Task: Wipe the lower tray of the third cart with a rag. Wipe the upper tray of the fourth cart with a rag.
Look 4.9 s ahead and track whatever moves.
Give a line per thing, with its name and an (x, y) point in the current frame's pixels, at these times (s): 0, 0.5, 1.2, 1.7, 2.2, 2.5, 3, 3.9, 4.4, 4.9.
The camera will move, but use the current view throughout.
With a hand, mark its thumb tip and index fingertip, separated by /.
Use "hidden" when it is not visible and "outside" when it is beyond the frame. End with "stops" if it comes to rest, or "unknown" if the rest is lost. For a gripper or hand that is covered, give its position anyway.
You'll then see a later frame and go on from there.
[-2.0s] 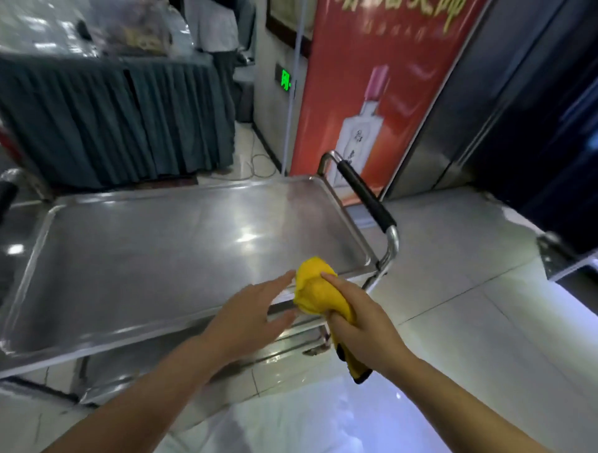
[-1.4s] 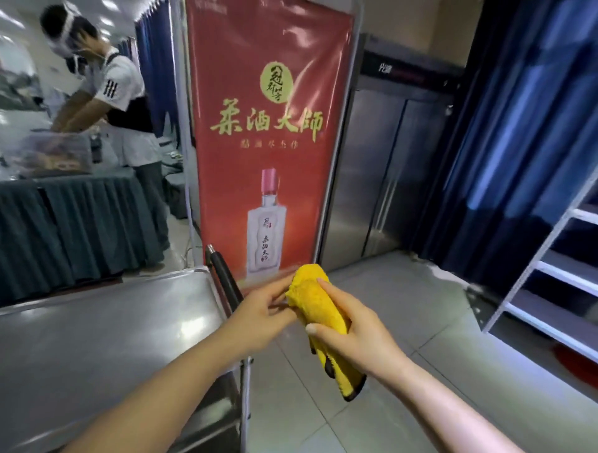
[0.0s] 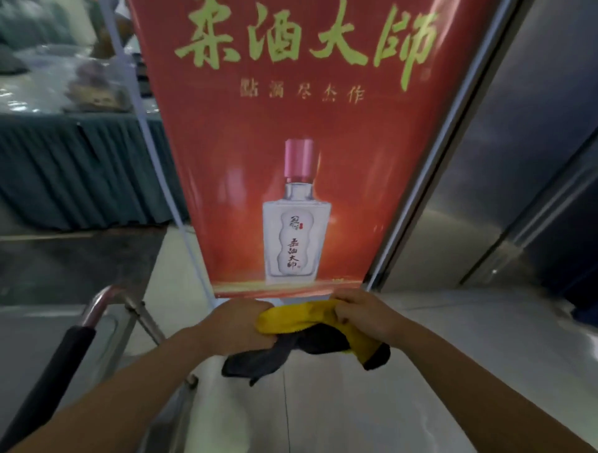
yellow and gray rag: (306, 333) (200, 236) (97, 195) outside outside outside outside outside outside outside
left hand: (275, 337)/(276, 334) (163, 239)/(167, 231) (83, 214)/(63, 210) outside outside outside outside outside outside (22, 359)/(31, 378)
right hand: (339, 313)/(341, 316) (222, 221)/(205, 220) (109, 177)/(113, 173) outside outside outside outside outside outside outside

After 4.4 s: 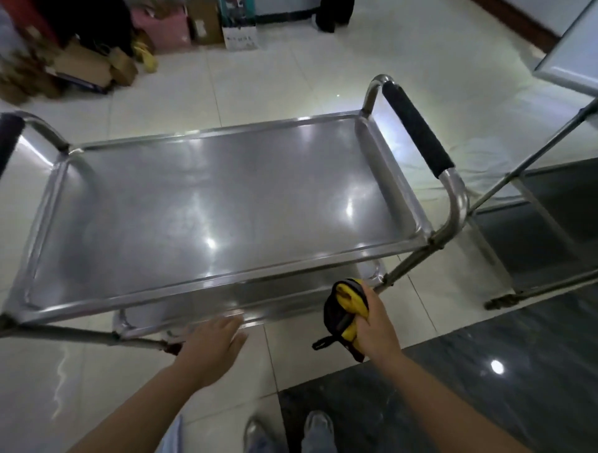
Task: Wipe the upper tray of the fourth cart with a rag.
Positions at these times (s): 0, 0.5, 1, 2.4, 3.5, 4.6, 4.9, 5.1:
yellow and gray rag: (347, 313) (301, 286) (300, 276) (338, 245) (309, 224) (222, 284) (253, 260) (236, 246)
left hand: (246, 328)/(245, 313) (238, 298)/(231, 290) (247, 294)/(234, 275) (246, 287)/(230, 270) (248, 289)/(231, 275) (202, 295)/(196, 290) (185, 301)/(183, 294) (181, 299)/(178, 294)
right hand: (359, 315)/(358, 281) (289, 294)/(295, 277) (289, 286)/(293, 263) (329, 246)/(335, 231) (299, 220)/(308, 209) (217, 293)/(209, 281) (247, 264)/(244, 249) (221, 248)/(227, 234)

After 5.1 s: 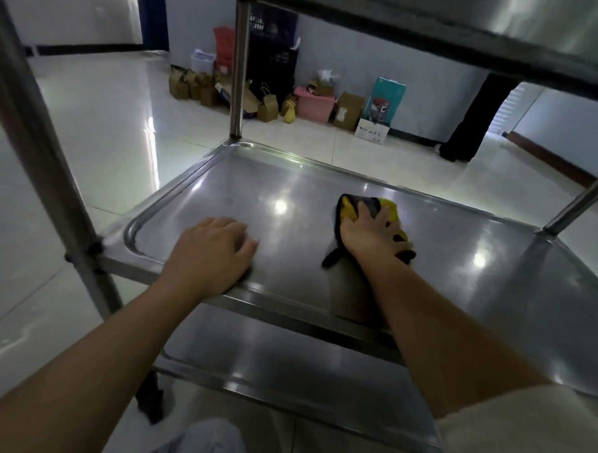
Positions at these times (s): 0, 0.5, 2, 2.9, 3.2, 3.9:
yellow and gray rag: (369, 224) (312, 220) (238, 249) (479, 344) (467, 315) (424, 407)
left hand: (255, 236)/(247, 234) (233, 236)/(208, 207) (177, 247)/(170, 221) (401, 340)/(370, 275) (399, 325)/(376, 267) (345, 387)/(335, 354)
right hand: (348, 211)/(361, 202) (307, 224)/(305, 199) (230, 268)/(215, 239) (472, 369)/(473, 324) (453, 338)/(465, 299) (432, 432)/(425, 396)

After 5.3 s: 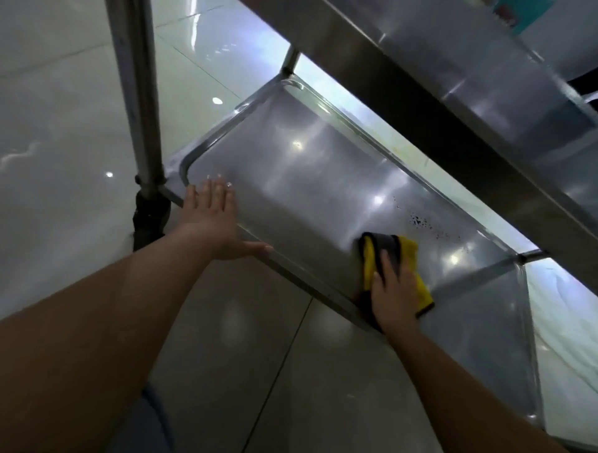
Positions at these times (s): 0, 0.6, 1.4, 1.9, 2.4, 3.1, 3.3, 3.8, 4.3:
yellow and gray rag: (392, 271) (280, 178) (421, 279) (419, 259) (472, 304) (450, 295) (512, 353) (467, 321) (446, 304)
left hand: (270, 245)/(228, 178) (270, 248)/(212, 180) (342, 276)/(323, 217) (386, 306)/(368, 246) (386, 311)/(366, 244) (389, 309)/(376, 260) (411, 322)/(399, 280) (387, 310)/(380, 271) (291, 248)/(274, 206)
right hand: (376, 272)/(386, 251) (266, 190)/(267, 165) (404, 290)/(409, 266) (398, 263)/(405, 240) (454, 298)/(471, 288) (433, 311)/(443, 284) (492, 358)/(510, 341) (439, 317)/(460, 304) (419, 300)/(444, 288)

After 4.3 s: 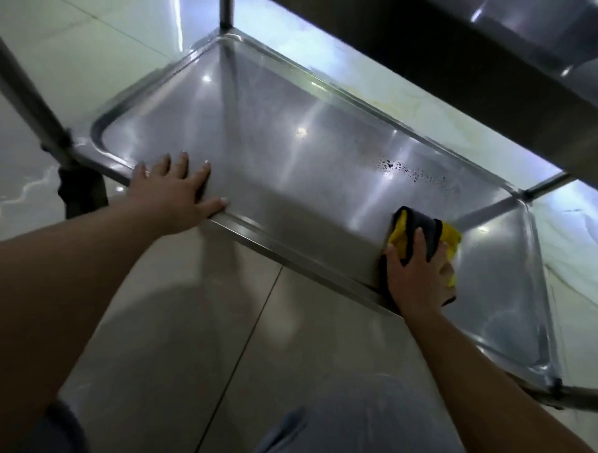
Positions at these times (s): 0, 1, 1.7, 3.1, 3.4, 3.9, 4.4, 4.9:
yellow and gray rag: (423, 247) outside hidden hidden hidden hidden outside outside

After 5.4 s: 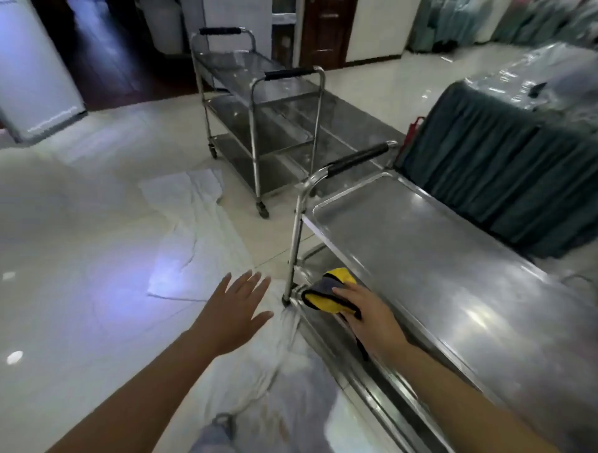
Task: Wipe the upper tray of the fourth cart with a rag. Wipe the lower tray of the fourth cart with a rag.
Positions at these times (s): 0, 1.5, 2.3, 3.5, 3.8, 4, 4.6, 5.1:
yellow and gray rag: (331, 293) (333, 341) (326, 330) (340, 326) (328, 312) (325, 290) (332, 303) (330, 319)
left hand: (272, 310)/(269, 272) (302, 314)/(306, 302) (313, 322)/(310, 298) (312, 314)/(307, 293) (312, 315)/(307, 290) (312, 316)/(307, 291) (312, 316)/(308, 292) (314, 315)/(315, 301)
right hand: (341, 313)/(333, 290) (333, 348)/(336, 338) (319, 335)/(323, 326) (334, 328)/(341, 321) (323, 316)/(326, 306) (319, 291)/(323, 283) (327, 305)/(331, 297) (323, 324)/(328, 314)

